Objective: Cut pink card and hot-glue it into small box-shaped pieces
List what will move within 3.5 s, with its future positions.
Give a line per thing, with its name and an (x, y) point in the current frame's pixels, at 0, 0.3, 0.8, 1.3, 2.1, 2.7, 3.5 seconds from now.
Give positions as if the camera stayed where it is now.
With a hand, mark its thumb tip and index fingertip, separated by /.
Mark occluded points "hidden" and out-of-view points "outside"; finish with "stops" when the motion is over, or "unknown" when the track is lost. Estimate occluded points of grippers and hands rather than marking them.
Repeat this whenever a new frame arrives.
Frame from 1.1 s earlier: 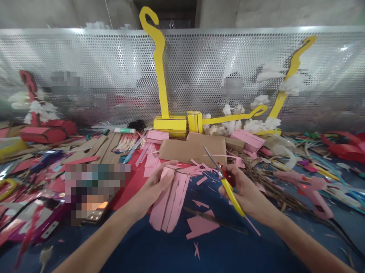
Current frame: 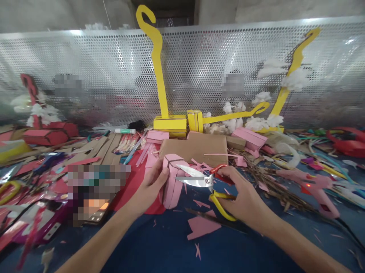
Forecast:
pink card box: (173, 180) (172, 179) (167, 191) (170, 196) (170, 187) (174, 183) (174, 181)
scissors with yellow and red handles: (209, 183) (209, 181) (216, 177) (210, 179) (221, 173) (214, 185) (213, 183)
left hand: (166, 169)/(167, 159) (184, 186)/(173, 156) (169, 170)/(180, 177) (176, 175)/(181, 177) (175, 177)/(175, 168) (181, 193)/(178, 164) (181, 193)/(178, 162)
right hand: (216, 193)/(216, 176) (216, 191)/(217, 175) (218, 188)/(220, 173) (216, 190)/(217, 176) (218, 186)/(226, 175) (224, 193)/(222, 177) (222, 193)/(219, 177)

